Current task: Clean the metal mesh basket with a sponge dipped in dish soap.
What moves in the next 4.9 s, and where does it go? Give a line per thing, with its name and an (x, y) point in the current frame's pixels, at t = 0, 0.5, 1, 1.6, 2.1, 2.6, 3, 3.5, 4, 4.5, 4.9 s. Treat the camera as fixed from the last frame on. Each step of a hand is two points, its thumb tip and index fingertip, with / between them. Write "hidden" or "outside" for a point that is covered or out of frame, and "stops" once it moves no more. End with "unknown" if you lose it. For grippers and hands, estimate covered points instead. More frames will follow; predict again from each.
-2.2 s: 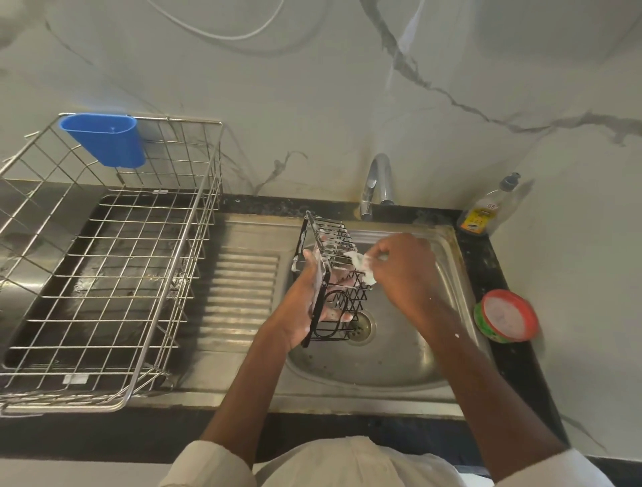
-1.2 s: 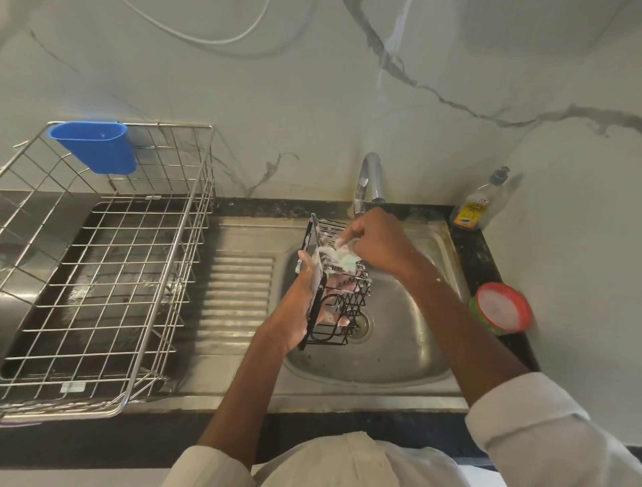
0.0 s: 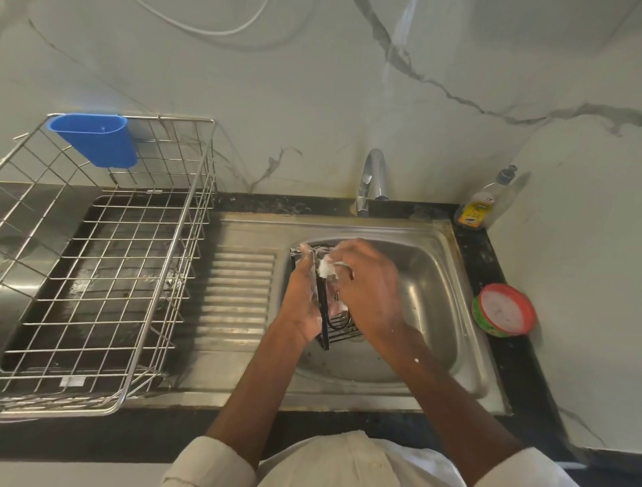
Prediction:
black wire mesh basket: (327, 295) (333, 297) (333, 295) (337, 296) (339, 286) (338, 280) (339, 271) (338, 276) (336, 278) (357, 297) (383, 286)
soapy pale green sponge: (328, 267) (333, 262) (321, 244) (351, 250) (356, 269) (345, 236) (336, 292) (337, 257) (346, 295) (362, 272) (403, 260)
left hand: (310, 245)/(346, 262) (316, 251)/(348, 268) (313, 249)/(340, 263) (317, 241)/(335, 256) (320, 234)/(342, 252) (328, 233)/(352, 248) (323, 231)/(347, 243) (329, 232)/(346, 245) (315, 237)/(332, 243) (320, 235)/(361, 258) (385, 252)/(388, 261)
right hand: (346, 267)/(332, 257) (342, 261)/(327, 253) (331, 239)/(320, 228) (362, 239)/(352, 229) (366, 258)/(354, 248) (351, 232)/(344, 220) (346, 290)/(335, 276) (354, 263)/(342, 252) (357, 290)/(339, 281) (381, 269)/(371, 258) (410, 264)/(408, 248)

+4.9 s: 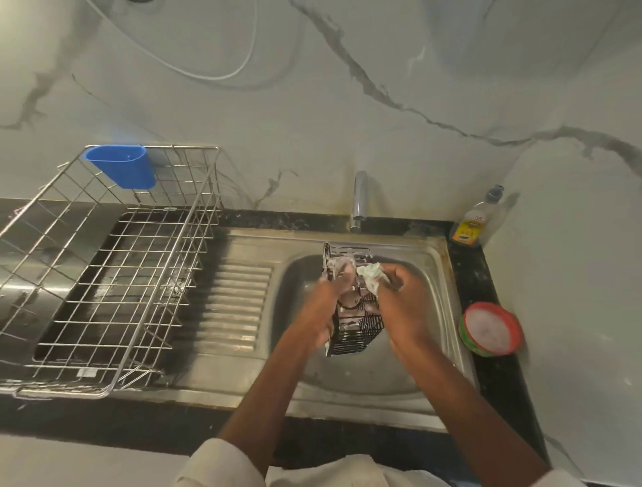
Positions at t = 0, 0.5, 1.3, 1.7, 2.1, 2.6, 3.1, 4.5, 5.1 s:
black wire mesh basket: (353, 300) (353, 308) (322, 292) (319, 291) (320, 297) (323, 300) (332, 305) (331, 282) (325, 284)
soapy pale green sponge: (372, 276) (359, 272) (328, 258) (321, 257) (337, 245) (328, 248) (338, 253) (342, 245) (319, 259)
left hand: (354, 268)/(361, 277) (347, 297)/(347, 283) (303, 258)/(332, 266) (290, 253)/(331, 265) (298, 259)/(335, 267) (306, 260)/(338, 271) (324, 259)/(345, 272) (313, 242)/(340, 254) (311, 245)/(334, 256)
right hand: (379, 280)/(376, 265) (366, 270)/(359, 256) (335, 257)/(331, 242) (331, 256)/(325, 238) (346, 240)/(342, 226) (343, 252)/(332, 235) (342, 250)/(334, 235) (356, 237)/(346, 226) (326, 249)/(318, 235)

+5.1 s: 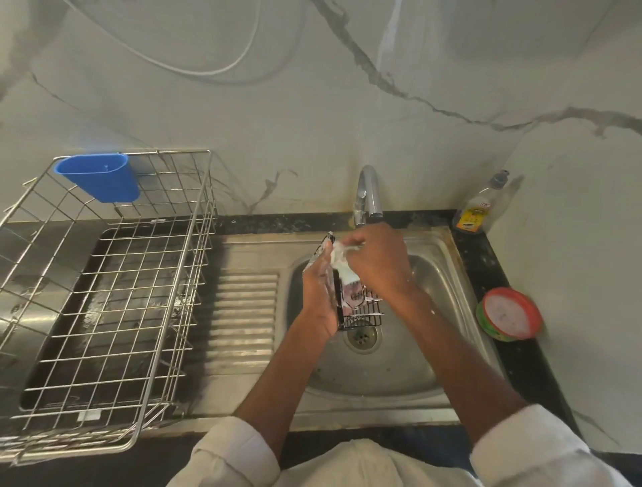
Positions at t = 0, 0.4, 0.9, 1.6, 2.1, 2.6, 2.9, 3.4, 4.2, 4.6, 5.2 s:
black wire mesh basket: (350, 288) (336, 281) (337, 280) (336, 279) (333, 279) (348, 280) (341, 282) (346, 291) (350, 282) (357, 291) (347, 289)
soapy pale green sponge: (343, 262) (338, 293) (348, 310) (366, 271) (349, 290) (357, 248) (366, 274) (353, 298) (390, 269) (385, 259) (367, 292)
left hand: (332, 248)/(356, 257) (318, 243)/(337, 251) (316, 241)/(341, 247) (312, 239)/(338, 245) (308, 242)/(334, 242) (320, 236)/(354, 243) (307, 238)/(339, 242) (318, 244)/(343, 245) (324, 246)/(345, 246) (344, 264)/(367, 271) (323, 272)/(356, 279)
right hand: (350, 251)/(340, 237) (352, 295)/(334, 285) (354, 302)/(342, 289) (384, 266)/(374, 253) (360, 291)/(345, 280) (369, 239)/(357, 226) (389, 284)/(372, 272) (365, 293)/(346, 283) (394, 286)/(392, 271) (387, 270)/(385, 257) (374, 289)/(359, 278)

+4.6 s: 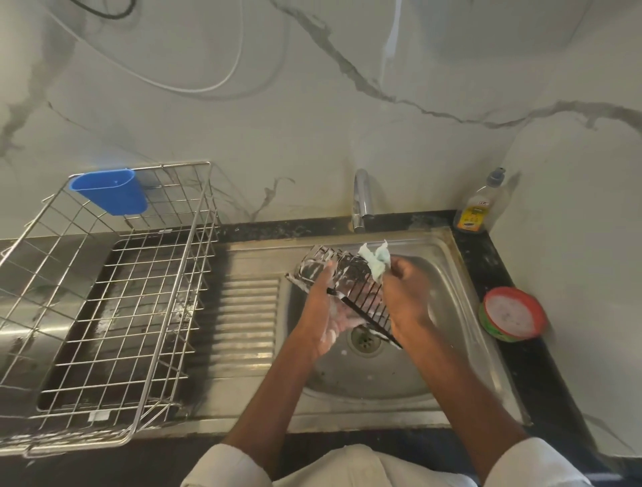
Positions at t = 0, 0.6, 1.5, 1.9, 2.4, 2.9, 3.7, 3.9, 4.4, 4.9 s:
black wire mesh basket: (349, 292) (340, 290) (340, 290) (340, 283) (337, 284) (337, 290) (339, 288) (347, 283) (339, 283) (341, 282)
soapy pale green sponge: (376, 259) (358, 292) (354, 286) (338, 289) (338, 285) (376, 280) (368, 290) (322, 280) (337, 261) (343, 257)
left hand: (334, 265)/(359, 272) (315, 274)/(349, 281) (312, 270)/(345, 280) (317, 271)/(349, 281) (312, 268)/(346, 276) (308, 273)/(343, 271) (299, 277)/(334, 274) (305, 281)/(335, 275) (306, 275)/(336, 278) (299, 275)/(335, 275)
right hand: (378, 271)/(376, 257) (364, 289)/(349, 278) (369, 278)/(358, 265) (348, 293)/(336, 279) (351, 287)/(334, 275) (384, 289)/(376, 266) (370, 293)/(354, 282) (341, 282)/(323, 267) (357, 260)/(341, 245) (346, 263)/(339, 248)

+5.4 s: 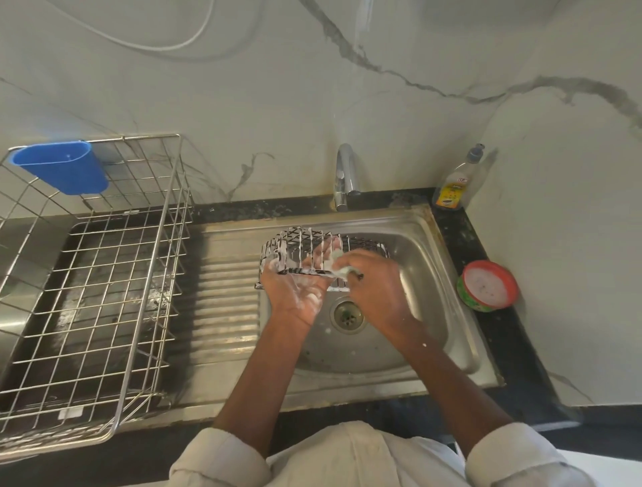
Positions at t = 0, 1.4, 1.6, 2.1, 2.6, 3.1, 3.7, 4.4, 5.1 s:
black wire mesh basket: (325, 259) (348, 275) (344, 272) (325, 260) (316, 274) (324, 274) (305, 270) (304, 276) (320, 262)
soapy pale green sponge: (343, 272) (376, 248) (366, 247) (354, 239) (345, 253) (319, 246) (307, 281) (306, 225) (322, 252)
left hand: (280, 256)/(317, 251) (271, 229)/(307, 249) (283, 222)/(324, 237) (312, 246)/(333, 245) (281, 243)/(319, 249) (306, 246)/(337, 264) (292, 256)/(320, 265) (293, 266)/(314, 266) (298, 240)/(332, 252)
right hand: (360, 275)/(338, 265) (388, 251)/(371, 238) (372, 252)/(361, 240) (359, 247)/(352, 230) (358, 255)/(346, 237) (327, 237)/(316, 225) (317, 273)/(300, 264) (315, 224)/(305, 215) (334, 245)/(321, 234)

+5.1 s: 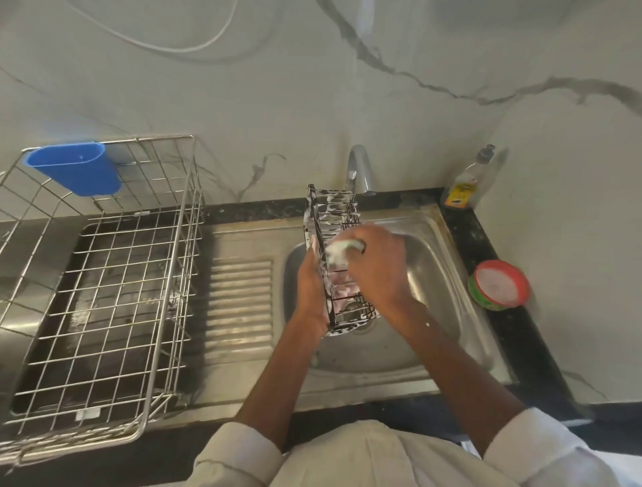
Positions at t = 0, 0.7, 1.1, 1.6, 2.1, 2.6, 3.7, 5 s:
black wire mesh basket: (338, 262) (345, 259) (335, 263) (333, 267) (328, 272) (327, 281) (356, 274) (336, 285)
soapy pale green sponge: (341, 251) (340, 214) (348, 286) (348, 287) (360, 294) (366, 269) (365, 242) (376, 286)
left hand: (316, 240)/(350, 252) (331, 248)/(355, 257) (312, 243)/(343, 254) (310, 245)/(341, 254) (293, 248)/(326, 248) (286, 253)/(313, 255) (327, 243)/(357, 256) (297, 254)/(327, 259)
right hand: (353, 245)/(340, 234) (342, 214)/(334, 204) (359, 284)/(345, 272) (365, 287)/(355, 274) (370, 296)/(362, 281) (369, 279)/(359, 270) (374, 236)/(358, 223) (388, 298)/(380, 291)

